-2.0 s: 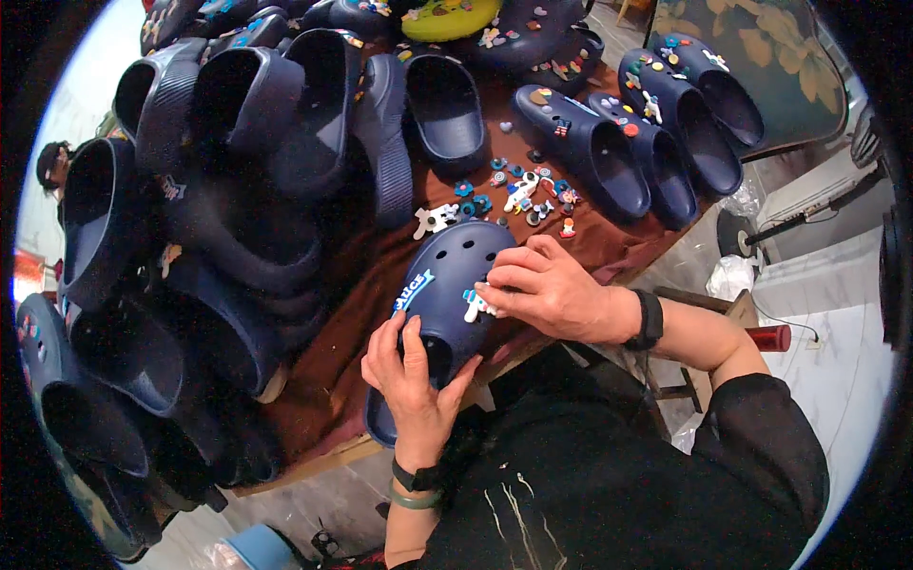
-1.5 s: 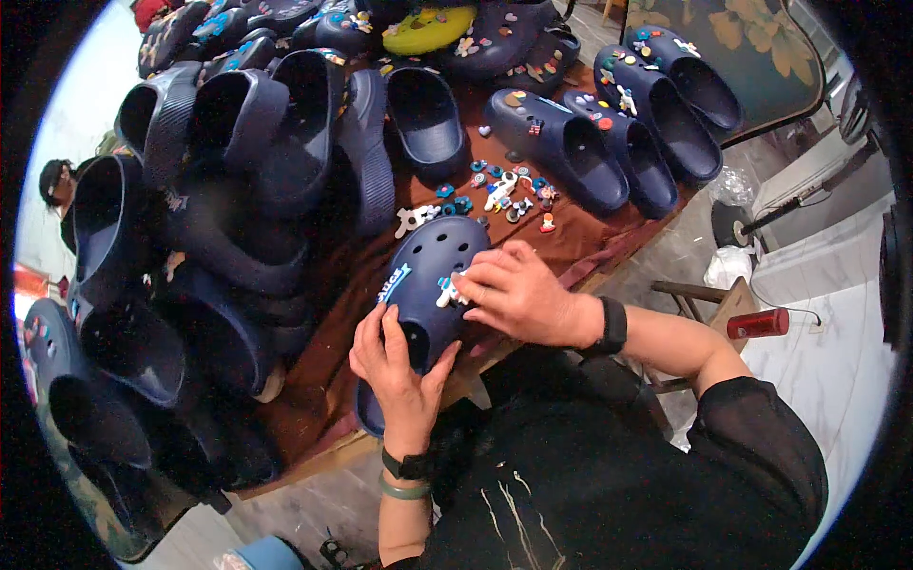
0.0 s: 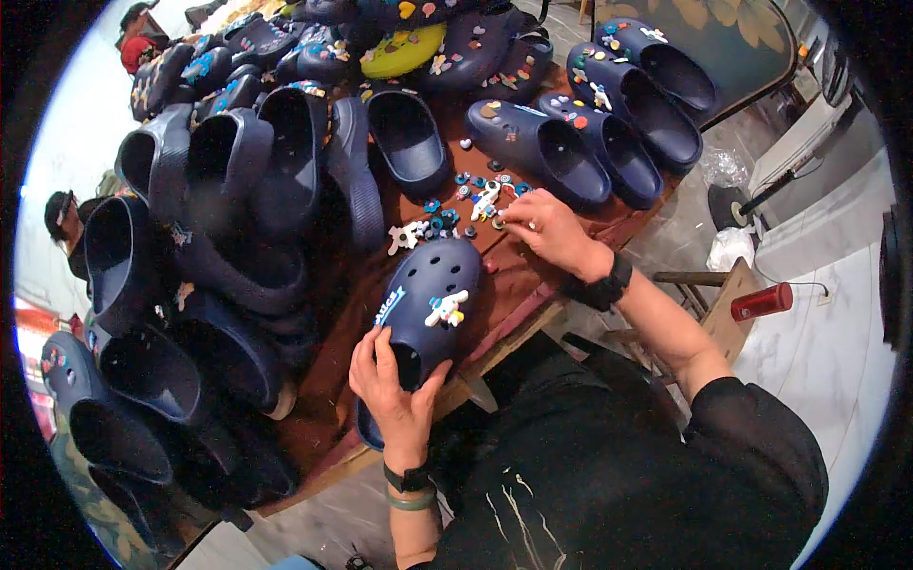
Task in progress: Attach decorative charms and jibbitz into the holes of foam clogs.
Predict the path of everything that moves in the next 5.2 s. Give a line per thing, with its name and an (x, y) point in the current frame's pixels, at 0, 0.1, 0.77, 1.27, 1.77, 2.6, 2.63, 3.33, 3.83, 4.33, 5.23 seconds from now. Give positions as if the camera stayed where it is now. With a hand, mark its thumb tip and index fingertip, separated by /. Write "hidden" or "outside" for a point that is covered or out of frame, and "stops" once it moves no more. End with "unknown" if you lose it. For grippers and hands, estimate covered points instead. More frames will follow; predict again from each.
round beige charm: (498, 222) (498, 221) hidden hidden (418, 276) (409, 278) (410, 278) (419, 280) (421, 281) (421, 280) (407, 277)
left hand: (443, 365)/(386, 330) (443, 375)/(389, 337) (452, 371)/(397, 336) (455, 372)/(401, 336) (453, 373)/(397, 337) (442, 375)/(385, 342) (442, 375)/(384, 342) (454, 371)/(399, 339) (458, 366)/(405, 336) (456, 366)/(403, 335) (432, 371)/(378, 336)
right hand: (505, 228)/(504, 223) (503, 227)/(498, 216) (422, 270)/(421, 264) (428, 288)/(418, 271) (442, 236)/(442, 229) (476, 241)/(468, 234) (476, 239)/(469, 230) (442, 270)/(440, 266) (464, 290)/(450, 274) (439, 273)/(444, 261) (416, 265)/(421, 259)

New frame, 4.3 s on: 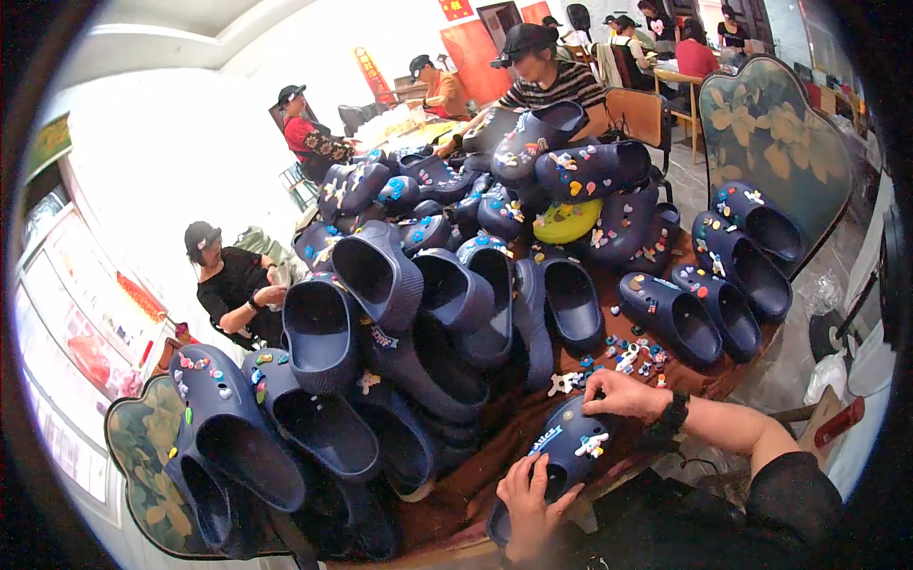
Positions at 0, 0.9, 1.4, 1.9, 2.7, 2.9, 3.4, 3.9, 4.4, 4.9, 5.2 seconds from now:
navy clog with blue lettering: (556, 455) (537, 457) (538, 457) (541, 457) (548, 459) (545, 458) (541, 460) (547, 459) stops
small white and lilac charm: hidden hidden hidden (623, 382) (591, 416) stops
round red charm: (620, 410) (620, 410) (620, 410) (620, 410) (620, 410) (620, 410) (619, 406) (610, 413) (601, 420) (590, 427) (590, 428)
left hand: (578, 487)/(545, 456) (559, 487)/(527, 453) (566, 488)/(529, 455) (565, 489)/(530, 456) (569, 490)/(533, 455) (567, 490)/(531, 455) (564, 491)/(530, 456) (571, 491)/(534, 455) stops
right hand: (580, 413)/(585, 404) (564, 404)/(567, 400) (647, 354)/(645, 351) (624, 388)/(628, 380) (614, 427)/(597, 425) (627, 394)/(611, 389) (616, 414)/(616, 404) (602, 442)/(595, 429) (598, 453)/(594, 436) stops

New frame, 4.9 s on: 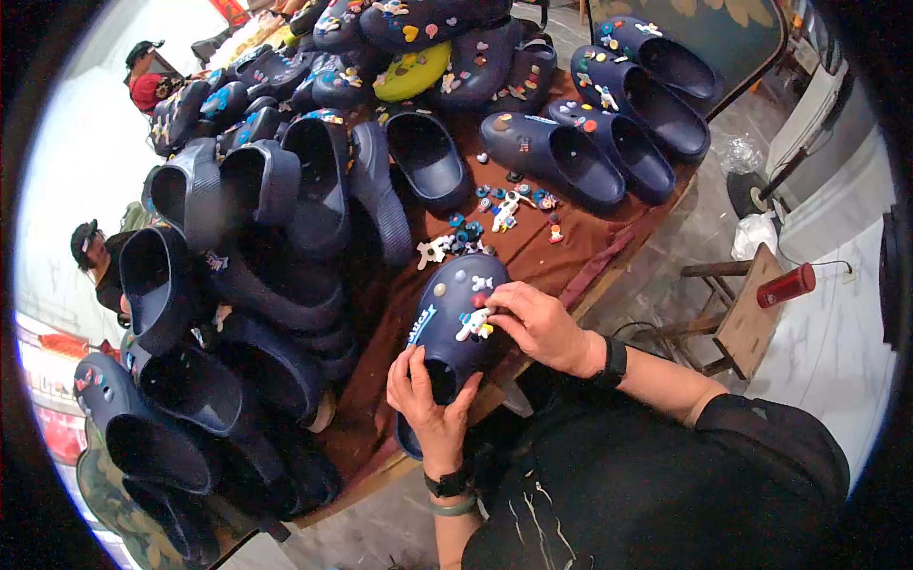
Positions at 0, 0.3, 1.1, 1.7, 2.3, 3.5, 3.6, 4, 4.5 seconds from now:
navy clog with blue lettering: (449, 339) (452, 340) (463, 333) (459, 311) (455, 149) (323, 93) stops
navy clog: (660, 58) (660, 58) (660, 58) (660, 58) (660, 58) (660, 58) (660, 58) (649, 53) (574, 203)
white long-eared character charm: (475, 323) (473, 324) (480, 319) (499, 285) hidden hidden hidden hidden hidden
small white and lilac charm: (482, 284) (482, 283) (487, 284) (497, 247) hidden hidden hidden hidden hidden
round red charm: (479, 301) (479, 301) (490, 281) (498, 266) hidden hidden hidden hidden hidden
white long-eared character charm: (649, 28) (649, 28) hidden hidden hidden hidden hidden hidden (591, 158)
left hand: (478, 377)/(421, 347) (478, 378)/(420, 348) (483, 371)/(428, 344) (441, 394)/(408, 372) (484, 361)/(465, 342) (477, 368)/(468, 358) (478, 369)/(469, 359) (485, 365)/(470, 355) (528, 377)/(467, 333)
right hand: (495, 320)/(488, 304) (495, 326)/(487, 308) (502, 326)/(483, 306) (527, 367)/(517, 338) (526, 175)/(493, 120) (684, 52)/(689, 61) (682, 59)/(691, 66) (674, 56)/(678, 63) (641, 199)/(658, 206)

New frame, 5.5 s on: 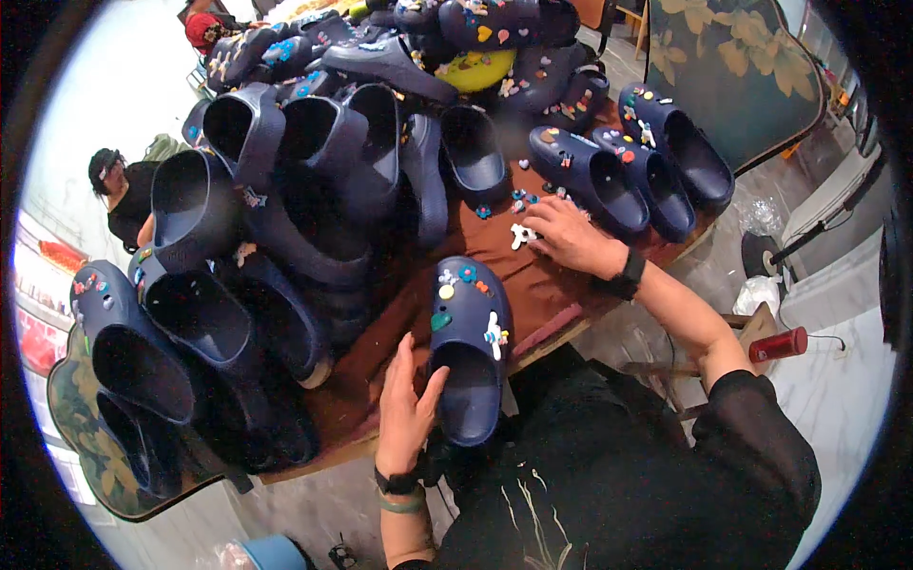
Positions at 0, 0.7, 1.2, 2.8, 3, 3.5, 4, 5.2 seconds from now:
white long-eared character charm: (495, 335) hidden hidden (557, 251) stops
green heart charm: (441, 321) (440, 327) (435, 320) hidden hidden hidden (440, 315) (523, 255)
blue flower charm: (466, 274) (471, 277) (481, 282) (488, 284) (489, 282) (491, 284) hidden hidden
left hand: (444, 375)/(412, 338) (502, 408)/(465, 344) (467, 415)/(451, 345) (483, 383)/(446, 338) stops
right hand: (527, 247)/(519, 233) (462, 347)/(492, 348) (515, 248)/(541, 263) (421, 321)/(423, 322) (414, 324)/(424, 315) (415, 313)/(422, 308) (451, 337)/(440, 316) (447, 295)/(449, 292)

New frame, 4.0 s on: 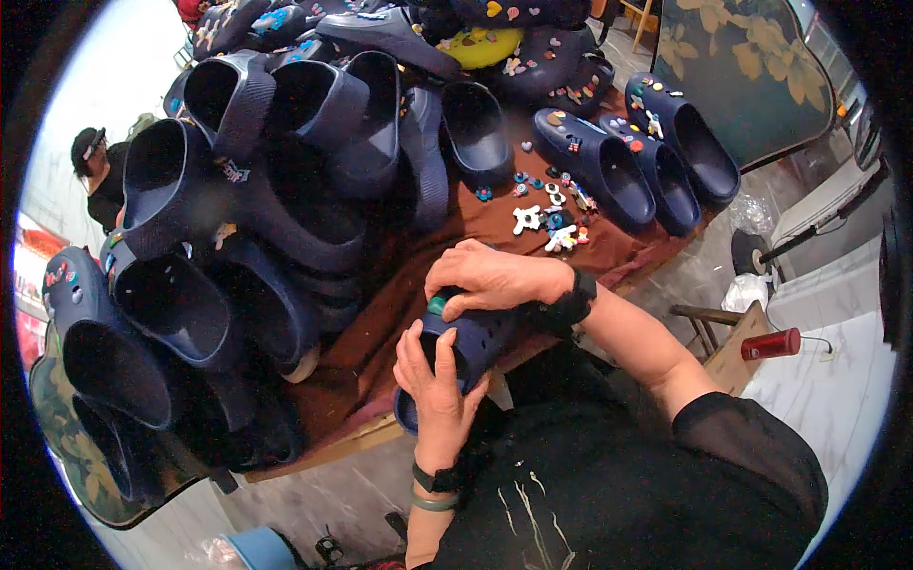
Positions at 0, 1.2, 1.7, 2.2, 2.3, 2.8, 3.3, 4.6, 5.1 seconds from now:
green heart charm: (437, 304) (525, 243) stops
blue flower charm: hidden hidden (491, 269) hidden hidden hidden (493, 247) hidden hidden
right hand: (448, 328)/(435, 304) (443, 282)/(445, 279) (488, 209)/(483, 220) (455, 270)/(456, 252) (458, 264)/(459, 251) (448, 255)/(456, 252) (481, 199)/(460, 238) (456, 267)/(439, 255) (454, 266)/(454, 260)

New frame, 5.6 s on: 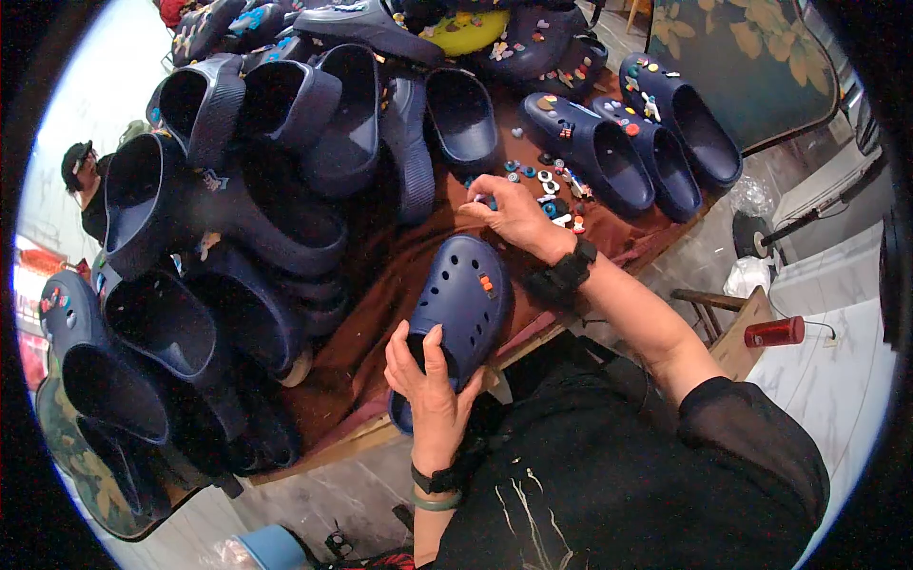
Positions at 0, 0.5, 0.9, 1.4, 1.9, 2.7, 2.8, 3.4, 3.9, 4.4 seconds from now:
right hand: (460, 210)/(468, 200) (472, 289)/(487, 239) (483, 274)/(489, 249) (478, 265)/(488, 259) (469, 281)/(485, 254) (452, 287)/(477, 285) (452, 287)/(477, 285) (481, 297)/(487, 280) (481, 285)/(482, 242) (490, 297)/(489, 272)

